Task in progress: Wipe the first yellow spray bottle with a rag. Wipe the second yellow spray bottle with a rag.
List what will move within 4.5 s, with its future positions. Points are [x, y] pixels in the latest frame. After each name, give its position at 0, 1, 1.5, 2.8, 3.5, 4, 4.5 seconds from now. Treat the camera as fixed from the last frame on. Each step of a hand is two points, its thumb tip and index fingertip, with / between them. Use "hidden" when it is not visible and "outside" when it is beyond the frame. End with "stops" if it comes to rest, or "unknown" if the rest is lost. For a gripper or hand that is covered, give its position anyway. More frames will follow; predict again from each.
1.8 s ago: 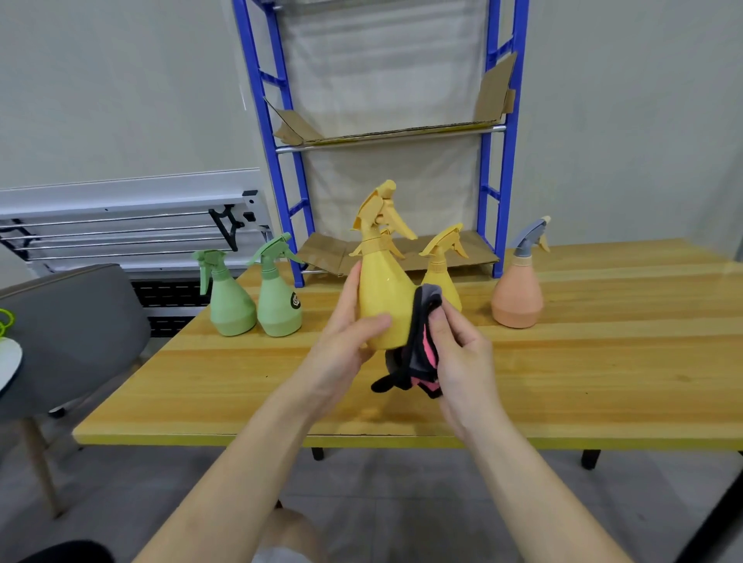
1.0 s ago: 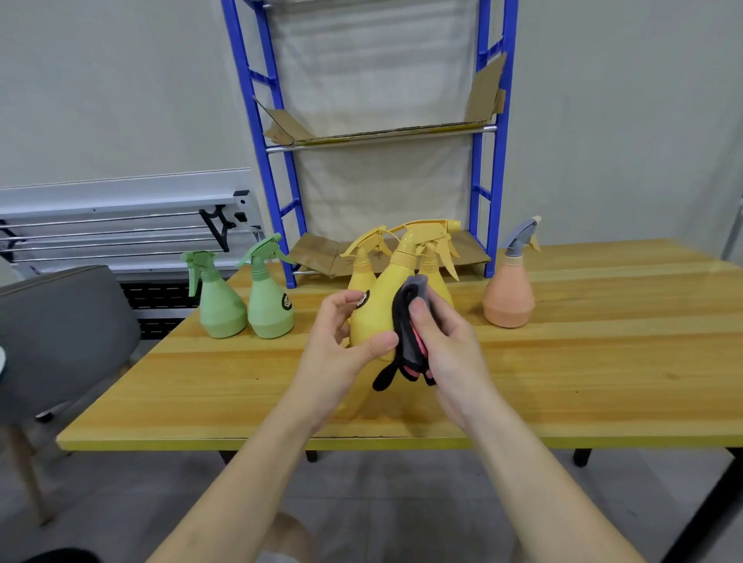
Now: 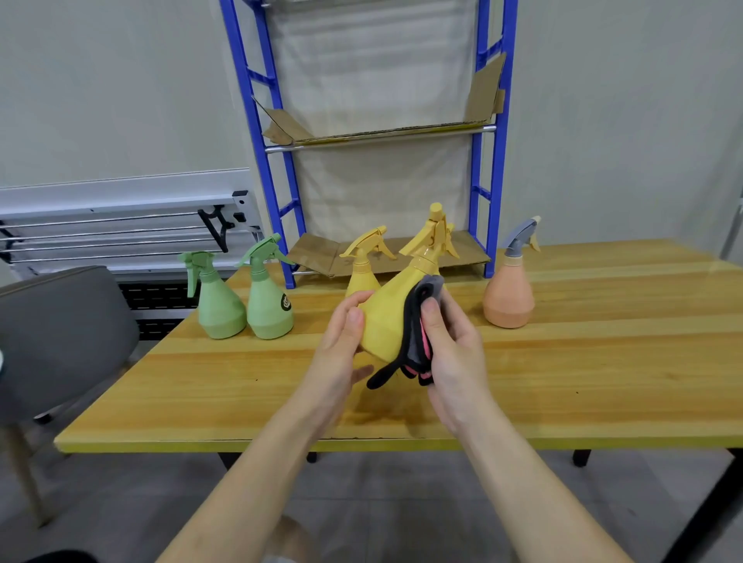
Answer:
yellow spray bottle: [402, 293] [396, 293] [398, 322] [319, 302] [320, 290] [304, 285] [304, 285]
gray and pink rag: [417, 331] [411, 332] [419, 340] [387, 372] [416, 340] [419, 338] [422, 337]
left hand: [363, 304]/[378, 295] [386, 311]/[382, 284] [383, 338]/[384, 305] [329, 297]/[319, 278] [318, 291]/[300, 281] [334, 260]/[327, 248] [360, 251]/[356, 243]
right hand: [424, 302]/[415, 280] [411, 313]/[414, 285] [425, 305]/[400, 309] [387, 345]/[384, 323] [416, 332]/[415, 306] [420, 331]/[420, 305] [422, 330]/[421, 303]

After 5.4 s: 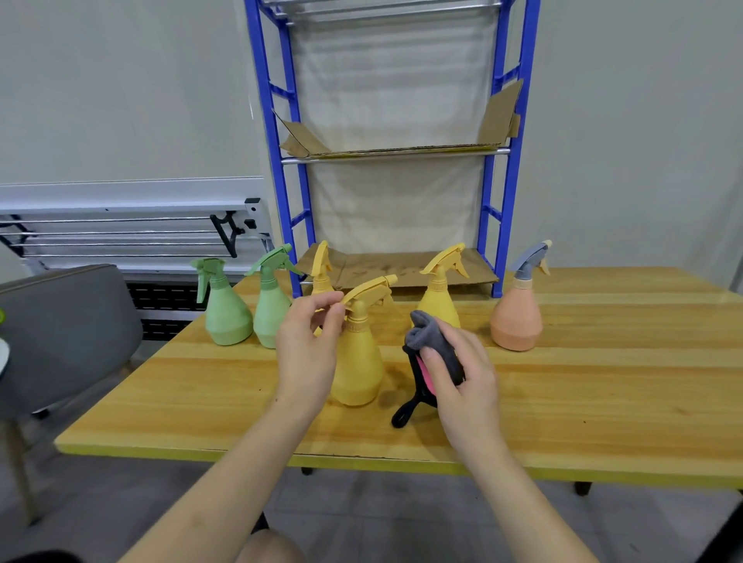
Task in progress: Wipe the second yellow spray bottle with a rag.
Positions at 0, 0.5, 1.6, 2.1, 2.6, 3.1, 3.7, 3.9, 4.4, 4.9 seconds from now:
yellow spray bottle: [356, 351] [368, 351] [367, 354] [368, 351] [370, 349] [373, 348] [374, 350] [377, 350] stops
gray and pink rag: [428, 354] [437, 349] [385, 327] [373, 312] [401, 313] [415, 329] [400, 339] [423, 341] [446, 321] [402, 318]
left hand: [337, 305]/[342, 293] [370, 337]/[353, 308] [382, 351]/[366, 321] [385, 352]/[366, 330] [384, 349]/[363, 320] [380, 345]/[362, 317] [376, 352]/[362, 315] [373, 352]/[360, 325] [374, 348]/[367, 321] [383, 351]/[369, 320]
right hand: [428, 352]/[430, 322] [436, 347]/[443, 315] [389, 336]/[384, 319] [379, 315]/[376, 294] [405, 312]/[404, 292] [413, 326]/[415, 307] [403, 338]/[400, 319] [426, 338]/[426, 316] [452, 320]/[454, 297] [410, 329]/[408, 310]

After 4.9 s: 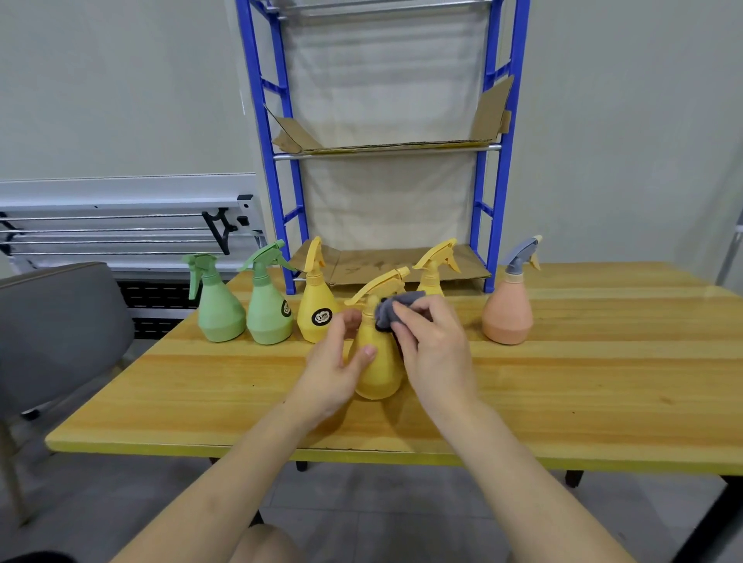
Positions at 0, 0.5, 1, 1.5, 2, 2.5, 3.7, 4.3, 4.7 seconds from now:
gray and pink rag: [395, 312] [415, 318] [441, 335] [443, 337] [421, 327] [368, 297] [379, 320] [380, 327] [412, 327]
right hand: [402, 324]/[401, 304] [422, 302]/[416, 290] [445, 325]/[434, 312] [448, 313]/[438, 298] [425, 315]/[418, 294] [370, 282]/[356, 269] [386, 325]/[378, 309] [387, 329]/[379, 315] [420, 315]/[415, 299]

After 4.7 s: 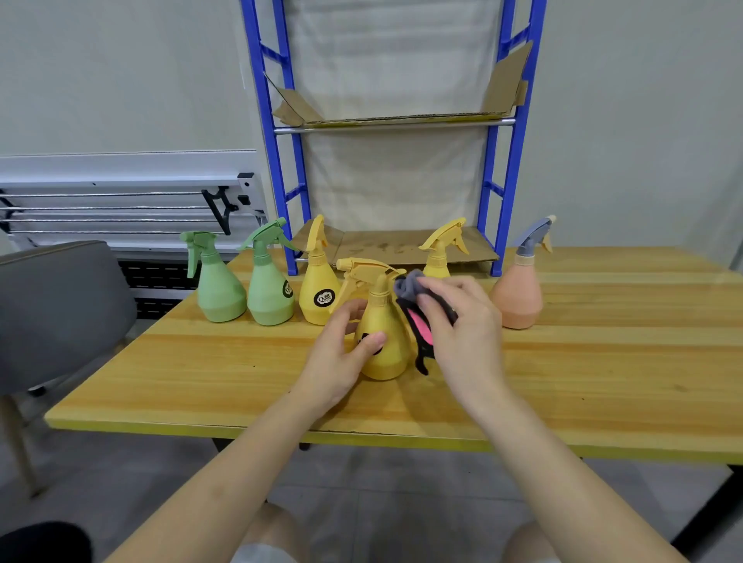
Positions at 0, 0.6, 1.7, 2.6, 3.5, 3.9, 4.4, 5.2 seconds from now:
gray and pink rag: [418, 309] [407, 350] [412, 362] [423, 329] [403, 353] [406, 362] [402, 356] [404, 355]
left hand: [384, 333]/[370, 300] [382, 333]/[374, 302] [374, 333]/[368, 298] [361, 308]/[353, 287] [377, 302]/[366, 286] [367, 302]/[365, 292] [365, 305]/[370, 297] [370, 310]/[367, 284]
right hand: [426, 296]/[421, 279] [414, 324]/[399, 316] [418, 346]/[412, 361] [433, 305]/[419, 292] [405, 329]/[389, 318] [410, 344]/[394, 341] [409, 335]/[390, 326] [406, 341]/[391, 321]

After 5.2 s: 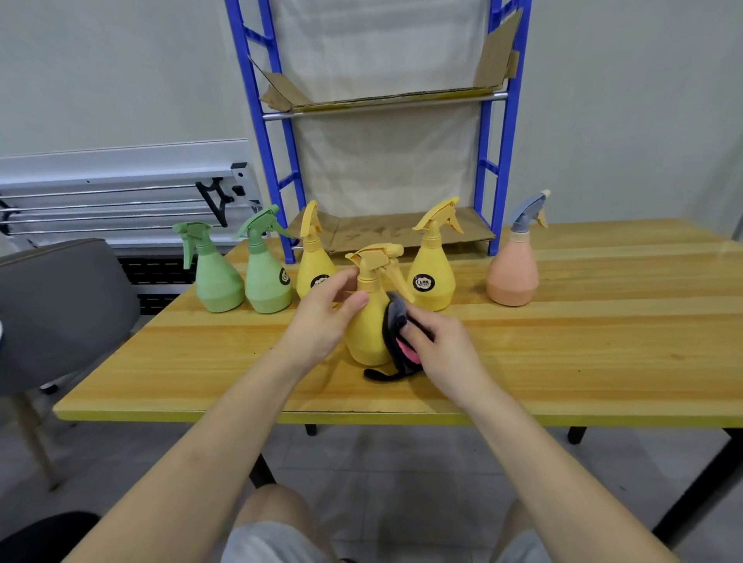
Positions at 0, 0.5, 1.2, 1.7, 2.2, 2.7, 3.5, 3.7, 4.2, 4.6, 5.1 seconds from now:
yellow spray bottle: [370, 312] [371, 315] [375, 316] [366, 317] [367, 314] [374, 314] [372, 280] [371, 273] [376, 273] [368, 268] [380, 260]
gray and pink rag: [402, 335] [398, 336] [406, 340] [390, 323] [392, 322] [410, 351] [403, 325] [396, 308] [411, 325] [402, 310] [421, 312]
left hand: [365, 292]/[362, 267] [363, 294]/[362, 284] [368, 301]/[368, 282] [368, 304]/[374, 285] [363, 305]/[362, 286] [358, 306]/[357, 283] [365, 265]/[377, 263] [370, 266]/[382, 264] [360, 258]/[373, 251] [373, 255]/[380, 263] [366, 263]/[365, 248]
right hand: [403, 321]/[387, 303] [401, 313]/[385, 300] [406, 316]/[390, 315] [394, 296]/[376, 286] [394, 295]/[375, 293] [410, 332]/[408, 349] [402, 324]/[405, 286] [395, 326]/[400, 286] [418, 304]/[424, 270] [398, 327]/[409, 284] [428, 303]/[431, 267]

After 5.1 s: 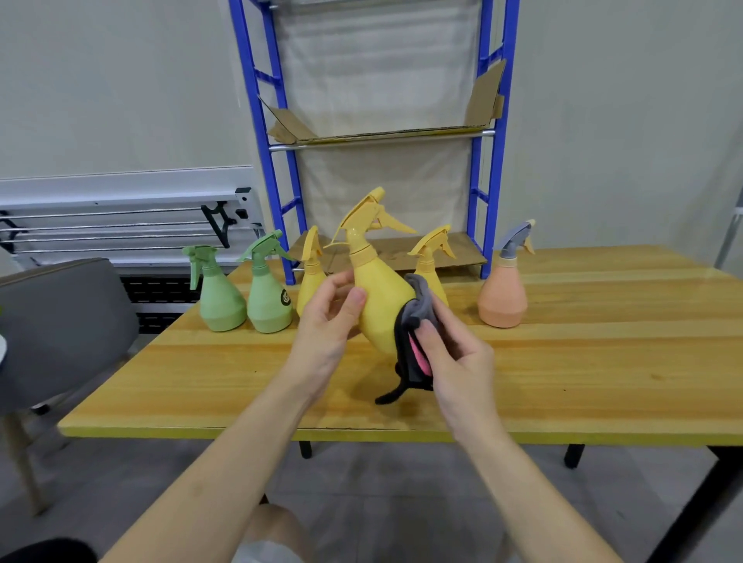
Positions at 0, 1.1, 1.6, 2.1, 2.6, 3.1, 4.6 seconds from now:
yellow spray bottle: [377, 284] [382, 301] [387, 324] [378, 334] [376, 338] [380, 336] [375, 332]
gray and pink rag: [414, 333] [424, 348] [404, 350] [398, 353] [401, 356] [408, 358] [404, 340]
left hand: [364, 287]/[363, 272] [400, 331]/[380, 279] [405, 347]/[382, 295] [383, 342]/[368, 304] [394, 361]/[371, 303] [378, 342]/[374, 305] [376, 341]/[370, 315]
right hand: [421, 324]/[424, 291] [431, 319]/[419, 300] [397, 335]/[408, 303] [393, 341]/[401, 308] [393, 338]/[400, 307] [405, 335]/[400, 311] [406, 321]/[389, 312]

